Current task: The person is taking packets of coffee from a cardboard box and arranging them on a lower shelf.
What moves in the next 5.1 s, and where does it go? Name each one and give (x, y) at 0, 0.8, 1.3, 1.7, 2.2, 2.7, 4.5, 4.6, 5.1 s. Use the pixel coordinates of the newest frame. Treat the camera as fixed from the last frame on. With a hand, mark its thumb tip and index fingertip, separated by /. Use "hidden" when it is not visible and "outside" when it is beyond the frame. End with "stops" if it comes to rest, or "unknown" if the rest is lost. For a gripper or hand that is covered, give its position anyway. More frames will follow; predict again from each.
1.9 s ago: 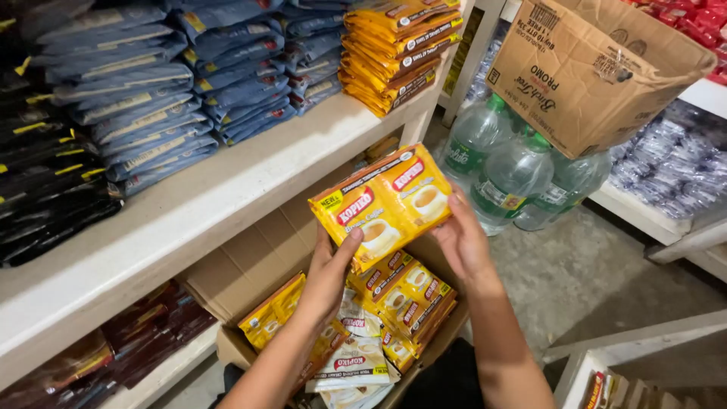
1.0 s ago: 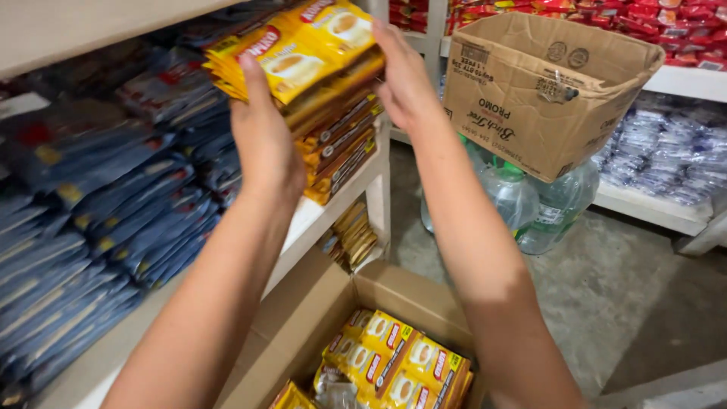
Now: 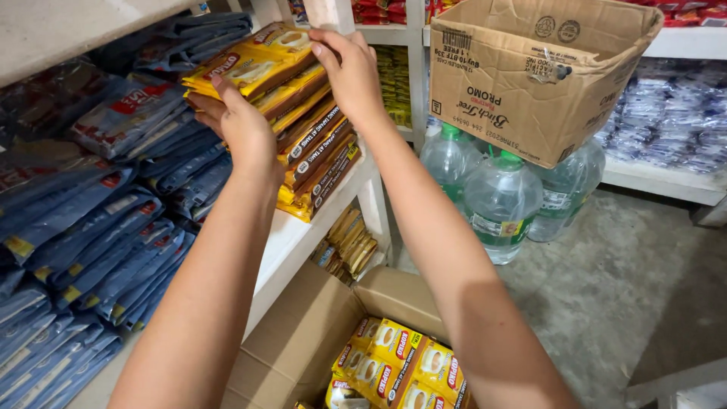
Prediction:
bundle of yellow Kopiko coffee sachets: (261, 73) (259, 71) (236, 77) (236, 77) hidden hidden hidden hidden hidden
bundle of yellow Kopiko coffee sachet strips: (420, 370) (420, 370) (420, 370) (420, 370) (420, 370) (414, 359) (453, 278) (435, 296) (339, 401)
left hand: (214, 83)/(194, 96) (230, 92)/(206, 75) (229, 260)/(238, 220) (287, 389)/(283, 356) (313, 386)/(309, 363) (323, 401)/(322, 382) outside outside outside
right hand: (315, 44)/(312, 31) (322, 95)/(313, 49) (331, 189)/(323, 157) (287, 166)/(311, 137) (348, 318)/(331, 310) outside/(379, 363) (528, 253)/(515, 235) (495, 259)/(488, 241) outside/(357, 384)

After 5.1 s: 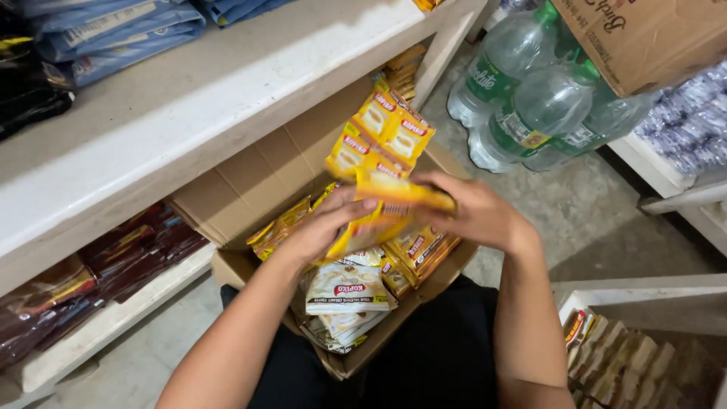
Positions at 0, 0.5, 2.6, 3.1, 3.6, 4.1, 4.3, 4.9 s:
bundle of yellow Kopiko coffee sachet strips: (386, 193) (399, 181) (489, 111) (506, 122) (395, 212) (383, 237) stops
left hand: (372, 210)/(383, 203) (413, 247)/(412, 206) (380, 202)/(379, 173) (344, 204)/(342, 189) (336, 228)/(332, 216) (356, 241)/(345, 231) (347, 247)/(343, 239) (351, 215)/(352, 201)
right hand: (420, 228)/(414, 185) (436, 180)/(448, 149) unknown

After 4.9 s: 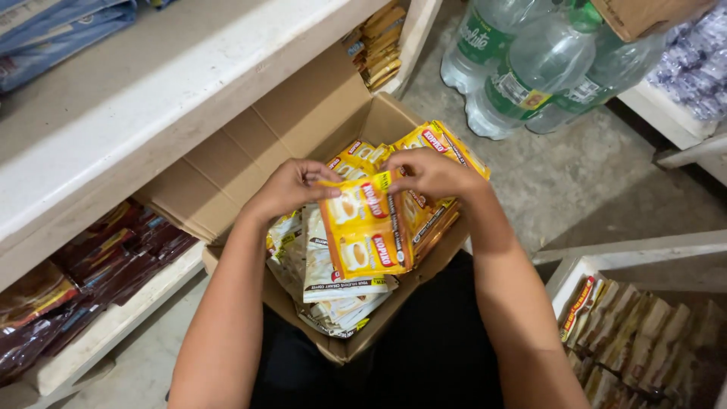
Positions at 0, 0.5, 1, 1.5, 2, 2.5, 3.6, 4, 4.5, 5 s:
bundle of yellow Kopiko coffee sachet strips: (373, 218) (393, 186) (436, 135) (369, 142) (363, 137) (352, 148) (359, 121) (383, 105) (370, 162) (360, 159)
left hand: (337, 196)/(338, 181) (351, 162)/(353, 144) (381, 232)/(380, 187) (318, 152)/(297, 136) (300, 129)/(307, 104) (296, 130)/(276, 111) (336, 153)/(298, 102) (332, 171)/(316, 147) (313, 146)/(328, 162) (305, 150)/(324, 151)
right hand: (390, 190)/(385, 181) (390, 148)/(395, 138) (494, 105)/(511, 119) (458, 118)/(483, 115) (426, 114)/(456, 79) (399, 152)/(416, 133) (375, 155)/(401, 115) (400, 140)/(433, 91) (399, 161)/(420, 120) (385, 171)/(389, 141)

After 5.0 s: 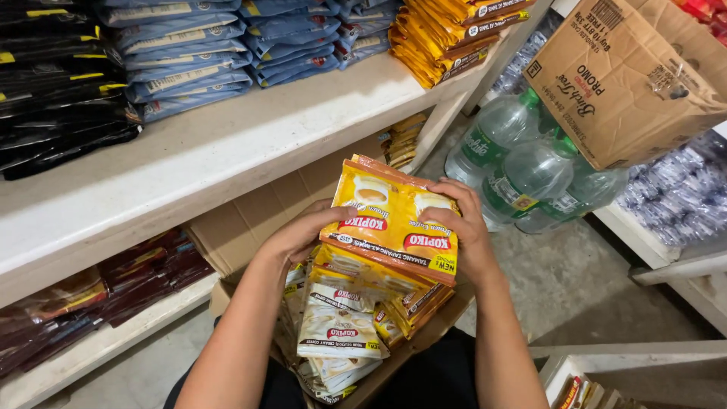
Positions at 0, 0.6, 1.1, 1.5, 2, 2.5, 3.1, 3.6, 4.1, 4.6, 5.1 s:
bundle of yellow Kopiko coffee sachet strips: (392, 225) (395, 241) (399, 232) (398, 216) (392, 222) (397, 225) (434, 218) (405, 235) (357, 213) (398, 207) (420, 200)
left hand: (350, 211)/(357, 214) (367, 240)/(370, 220) (319, 182)/(323, 177) (378, 194)/(378, 210) (405, 239)/(380, 211) (394, 243)/(382, 214) (403, 263)/(385, 184) (414, 235)/(377, 199) (332, 205)/(331, 214) (345, 195)/(346, 205) (385, 201)/(364, 205)
right hand: (412, 237)/(421, 214) (410, 245)/(419, 197) (425, 219)/(424, 224) (425, 210)/(419, 221) (420, 203)/(406, 208) (410, 219)/(411, 205) (424, 240)/(438, 198) (420, 213)/(418, 207) (392, 231)/(426, 186) (419, 219)/(438, 184) (478, 230)/(480, 179)

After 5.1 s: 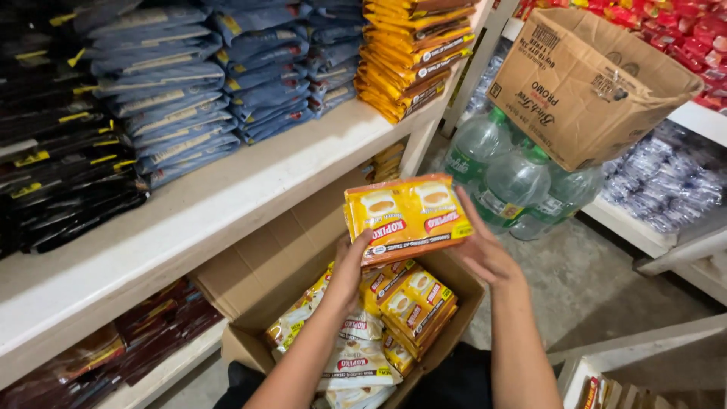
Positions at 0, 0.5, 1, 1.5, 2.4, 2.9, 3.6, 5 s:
bundle of yellow Kopiko coffee sachet strips: (407, 218) (424, 162) outside outside outside outside outside hidden
strips of yellow Kopiko coffee sachets: (411, 298) (411, 298) (411, 298) (411, 298) (411, 298) (411, 298) (411, 298) (392, 265)
left hand: (373, 225)/(357, 231) (382, 170)/(360, 176) (317, 1)/(336, 17) outside outside outside outside (363, 267)/(365, 254)
right hand: (464, 236)/(459, 188) (486, 183)/(487, 154) outside outside outside outside outside (389, 236)/(381, 231)

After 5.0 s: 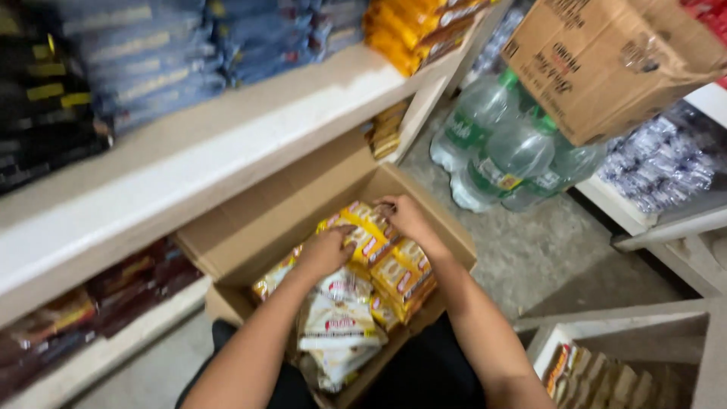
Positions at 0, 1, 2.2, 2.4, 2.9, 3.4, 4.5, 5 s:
strips of yellow Kopiko coffee sachets: (384, 250) (384, 258) (346, 238) (360, 239) (386, 206) (360, 282) (378, 256) (389, 224)
left hand: (352, 246)/(355, 232) (346, 270)/(344, 246) (277, 222)/(294, 205) (295, 223)/(308, 214) (347, 218)/(322, 186) (329, 273)/(337, 273) (360, 236)/(362, 205) (349, 229)/(350, 215)
right hand: (382, 213)/(374, 207) (401, 239)/(404, 234) (404, 281)/(406, 272) (404, 246)/(407, 243) (421, 196)/(423, 181) (401, 261)/(387, 245) (408, 244)/(399, 225) (420, 203)/(419, 192)

